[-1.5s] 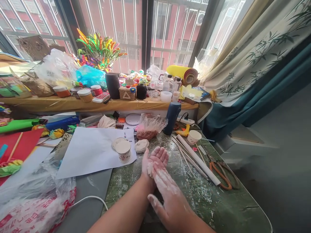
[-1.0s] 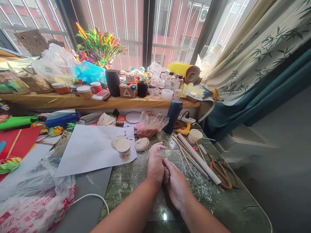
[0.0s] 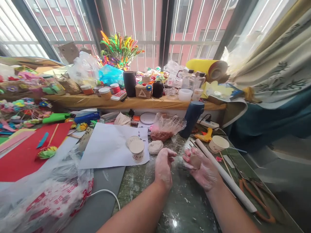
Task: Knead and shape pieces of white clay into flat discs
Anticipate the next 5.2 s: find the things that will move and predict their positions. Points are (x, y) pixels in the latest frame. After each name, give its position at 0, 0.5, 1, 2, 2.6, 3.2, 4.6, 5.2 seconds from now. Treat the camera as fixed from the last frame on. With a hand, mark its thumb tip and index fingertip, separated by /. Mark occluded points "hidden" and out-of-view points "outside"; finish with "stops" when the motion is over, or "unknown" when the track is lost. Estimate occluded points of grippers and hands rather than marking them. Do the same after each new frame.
small lump of white clay: (195, 159) (189, 167) (168, 156) (188, 163) (192, 171) (186, 161) hidden hidden
left hand: (167, 150)/(172, 155) (168, 149)/(173, 155) (175, 151)/(174, 153) (184, 159)/(184, 156) (183, 158)/(185, 155) (184, 160)/(186, 153) (175, 151)/(179, 151) (169, 146)/(170, 164)
right hand: (193, 150)/(193, 153) (185, 150)/(189, 166) (195, 152)/(177, 149) (189, 152)/(181, 155) (191, 150)/(184, 155) (192, 155)/(184, 146) (188, 151)/(187, 166) (184, 154)/(176, 158)

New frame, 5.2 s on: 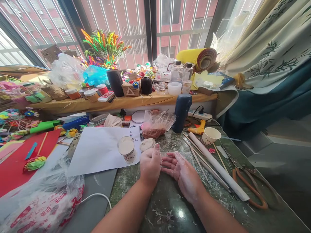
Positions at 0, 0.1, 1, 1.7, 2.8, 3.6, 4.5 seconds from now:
small lump of white clay: hidden hidden (160, 150) (178, 165) hidden (180, 165) (156, 159)
left hand: (157, 145)/(161, 163) (167, 150)/(171, 161) (171, 149)/(164, 141) (185, 175)/(183, 150) (167, 146)/(165, 150) (173, 158)/(173, 149) (147, 145)/(160, 158)
right hand: (174, 152)/(167, 156) (175, 151)/(166, 155) (182, 151)/(169, 147) (181, 148)/(175, 155) (180, 148)/(176, 149) (180, 149)/(178, 155) (170, 153)/(164, 157)

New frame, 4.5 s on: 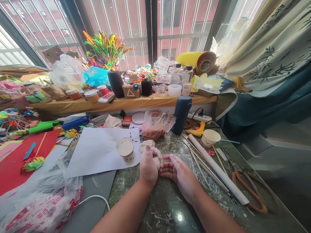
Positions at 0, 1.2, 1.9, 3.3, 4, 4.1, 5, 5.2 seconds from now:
small lump of white clay: (156, 161) hidden (171, 172) (165, 165) (171, 167) (171, 171) (172, 160) (172, 159)
left hand: (147, 146)/(160, 159) (157, 144)/(163, 147) (166, 153)/(178, 154) (170, 150)/(166, 145) (159, 163)/(171, 143) (159, 161)/(172, 143) (182, 167)/(180, 168) (179, 162)/(176, 170)
right hand: (170, 155)/(164, 159) (172, 153)/(159, 155) (168, 155)/(163, 179) (182, 152)/(178, 151) (170, 155)/(168, 179) (167, 157)/(171, 178) (178, 153)/(170, 177) (179, 151)/(168, 172)

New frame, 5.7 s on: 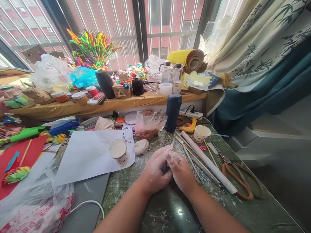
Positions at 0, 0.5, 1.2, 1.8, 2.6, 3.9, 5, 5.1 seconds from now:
small lump of white clay: (174, 158) (167, 163) (166, 160) hidden hidden (155, 151) hidden hidden
left hand: (171, 169)/(175, 149) (177, 174)/(170, 145) (172, 165)/(170, 147) (157, 150)/(162, 149) (165, 157)/(166, 152) (164, 154)/(156, 143) (161, 150)/(164, 150) (160, 149)/(163, 150)
right hand: (165, 154)/(166, 162) (170, 148)/(167, 168) (172, 145)/(163, 153) (166, 150)/(173, 167) (172, 146)/(163, 149) (167, 149)/(163, 149) (204, 135)/(199, 136) (203, 135)/(197, 134)

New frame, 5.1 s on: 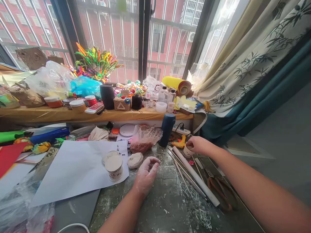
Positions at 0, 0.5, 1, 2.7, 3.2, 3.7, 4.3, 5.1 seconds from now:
small lump of white clay: hidden (172, 162) (165, 177) hidden (168, 177) (168, 175) (168, 171) (163, 172)
left hand: (157, 163)/(159, 163) (158, 173)/(158, 158) (153, 169)/(158, 160) (172, 186)/(174, 171) (156, 167)/(162, 162) (163, 170)/(162, 161) (162, 170)/(166, 164) (156, 160)/(157, 158)
right hand: (192, 150)/(188, 149) (176, 161)/(174, 157) (164, 156)/(162, 172) (159, 166)/(157, 166) (168, 158)/(169, 173) (168, 161)/(163, 160) (170, 158)/(167, 164) (171, 163)/(164, 156)

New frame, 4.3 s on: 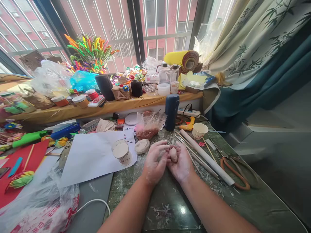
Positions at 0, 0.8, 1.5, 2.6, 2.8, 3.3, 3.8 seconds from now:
small lump of white clay: (173, 155) (168, 156) (164, 157) (148, 156) (159, 153) (168, 186) hidden
left hand: (166, 154)/(170, 148) (159, 145)/(161, 143) (171, 158)/(166, 145) (139, 142)/(147, 149) (147, 144)/(155, 145) (152, 142)/(158, 147) (145, 145)/(152, 146)
right hand: (175, 141)/(172, 147) (174, 146)/(168, 140) (168, 144)/(163, 153) (155, 152)/(152, 151) (155, 153)/(155, 146) (174, 173)/(171, 164) (152, 166)/(156, 150)

